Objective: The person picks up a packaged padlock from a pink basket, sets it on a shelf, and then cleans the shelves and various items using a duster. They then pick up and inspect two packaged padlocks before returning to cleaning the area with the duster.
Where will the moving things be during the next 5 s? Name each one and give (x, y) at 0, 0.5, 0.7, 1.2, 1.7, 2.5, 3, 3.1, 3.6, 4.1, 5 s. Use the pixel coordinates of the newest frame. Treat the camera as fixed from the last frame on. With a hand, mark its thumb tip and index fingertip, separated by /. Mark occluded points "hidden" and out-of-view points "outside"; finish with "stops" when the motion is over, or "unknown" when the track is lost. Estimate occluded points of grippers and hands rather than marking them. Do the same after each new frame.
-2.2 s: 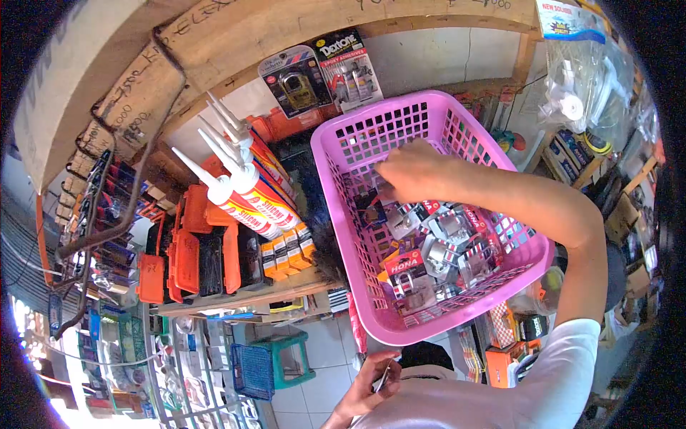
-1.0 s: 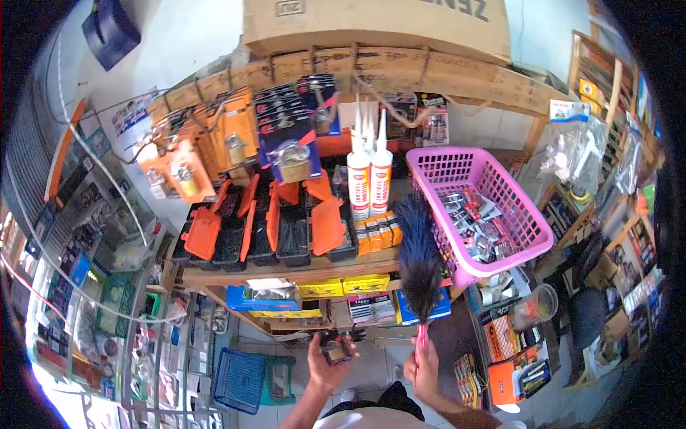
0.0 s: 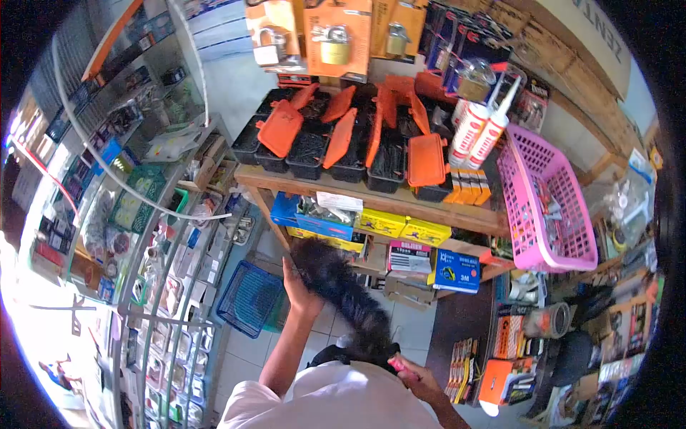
black feather duster with pink handle: (348, 298) (305, 309) (297, 300) (303, 310) (319, 309) (343, 284) (335, 308) (341, 298) (519, 202) (493, 198) (492, 208)
large brass padlock on dark blue card: hidden hidden hidden hidden (259, 270) (286, 275) (285, 257) (287, 259) (301, 272) (315, 273) (518, 87)
left hand: (285, 256)/(310, 240) (242, 275)/(256, 255) (225, 281)/(240, 261) (224, 284)/(243, 261) (242, 273)/(263, 252) (262, 263)/(285, 245) (265, 266)/(286, 244) (260, 268)/(281, 244) (279, 263)/(293, 244) (302, 267)/(308, 247) (511, 103)/(483, 38)
right hand: (401, 372)/(403, 354) (391, 356)/(387, 338) (385, 350)/(380, 332) (398, 345)/(391, 329) (410, 345)/(404, 327) (420, 347)/(419, 324) (422, 353)/(419, 331) (422, 351)/(420, 329) (511, 310)/(510, 289) (501, 254)/(497, 251) (544, 119)/(526, 115)

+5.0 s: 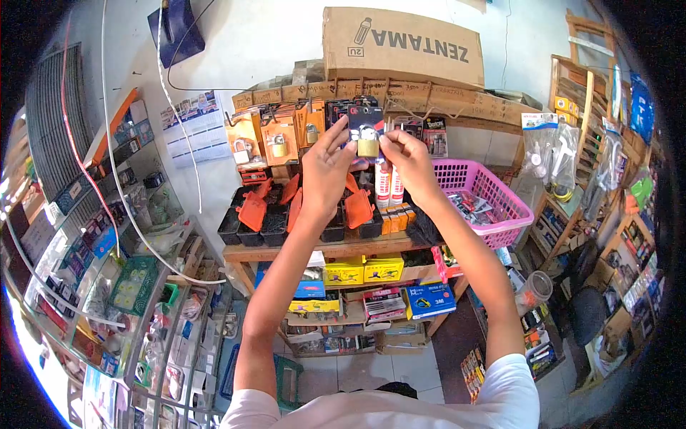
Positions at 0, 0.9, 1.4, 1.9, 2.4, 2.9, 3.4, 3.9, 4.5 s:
black feather duster with pink handle: (424, 227) (424, 227) (424, 227) (424, 227) (424, 227) (425, 225) (426, 238) (356, 316) (342, 323)
small brass padlock on blue card: hidden hidden hidden hidden (412, 275) (357, 314) (348, 317) (322, 300) hidden
left hand: (354, 142)/(340, 119) (342, 255)/(343, 231) (314, 357)/(311, 359) (330, 347)/(328, 349) (365, 298)/(384, 293) (332, 296)/(358, 299) (322, 303)/(350, 301) (295, 279)/(323, 266) (293, 274)/(328, 266)
right hand: (382, 140)/(376, 144) (415, 181)/(421, 188) (447, 210)/(452, 211) (449, 208)/(450, 209) (428, 283)/(429, 286) (443, 257)/(445, 260) (438, 259)/(433, 263) (394, 369)/(391, 355) (390, 367)/(385, 358)

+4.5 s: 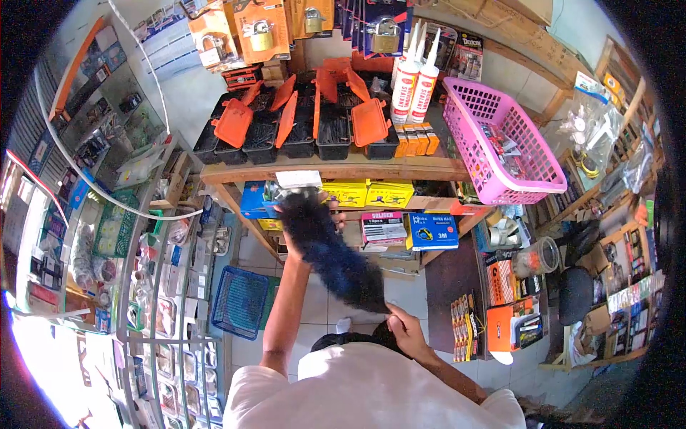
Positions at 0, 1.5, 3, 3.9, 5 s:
black feather duster with pink handle: (338, 260) (310, 278) (449, 169) (455, 157) (455, 157)
small brass padlock on blue card: hidden hidden (353, 252) (398, 211) (434, 20)
left hand: (281, 204)/(326, 195) (251, 232)/(284, 212) (341, 235)/(348, 227) (383, 187)/(386, 187) outside
right hand: (387, 322)/(383, 309) (372, 323)/(364, 311) (466, 243)/(480, 226) (463, 223)/(467, 201) (458, 40)/(435, 56)

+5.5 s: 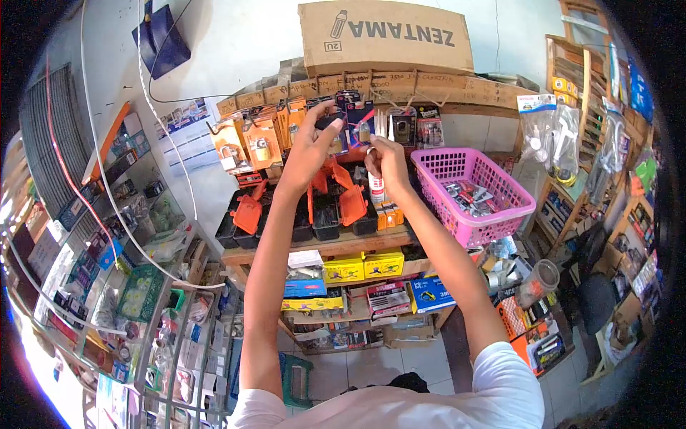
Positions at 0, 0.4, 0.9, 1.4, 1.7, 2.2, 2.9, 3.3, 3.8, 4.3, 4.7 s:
black feather duster with pink handle: (413, 227) (413, 227) (413, 227) (413, 227) (413, 227) (413, 227) (413, 227) (413, 227) (426, 221) (408, 286) (380, 314)
silver padlock on red HONA card: hidden hidden hidden (467, 192) (465, 196) (444, 175) (438, 246) (402, 316) (381, 310) (359, 288) (355, 276)
left hand: (340, 122)/(334, 103) (349, 122)/(341, 103) (362, 115)/(345, 97) (440, 169)/(401, 141) (410, 195)/(383, 173) (395, 231)/(379, 214) (393, 266)/(406, 255) (377, 291)/(422, 304) (359, 293)/(387, 291) (332, 283)/(357, 268) (368, 281)/(356, 279)
right hand: (372, 136)/(365, 153) (370, 131)/(362, 145) (403, 178)/(407, 180) (470, 187)/(476, 186) (458, 190)/(467, 185) (449, 160)/(450, 158) (451, 226)/(453, 223) (418, 273)/(422, 269) (432, 244)/(428, 249) (439, 329)/(440, 335) (426, 340)/(426, 344)

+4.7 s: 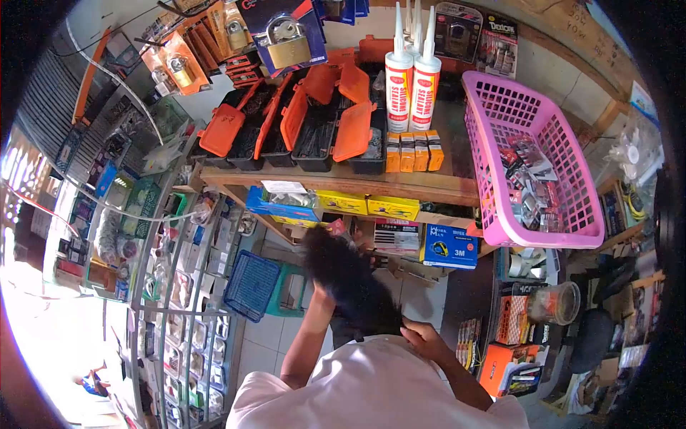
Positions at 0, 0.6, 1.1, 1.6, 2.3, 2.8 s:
black feather duster with pink handle: (356, 287) (365, 274) (368, 280) (372, 287) (372, 291) (369, 294)
silver padlock on red HONA card: (338, 231) (348, 231) (358, 231) (359, 238) (350, 237) (332, 241)
left hand: (348, 247)/(342, 231) (326, 232)/(353, 217) (337, 237)/(363, 227) (336, 237)/(361, 226) (329, 244)/(353, 233) (312, 245)/(337, 232)
right hand: (401, 332)/(401, 332) (408, 323)/(405, 321) (414, 321)/(409, 316) (416, 326)/(413, 329) (416, 330)/(414, 333) (417, 334)/(413, 333)

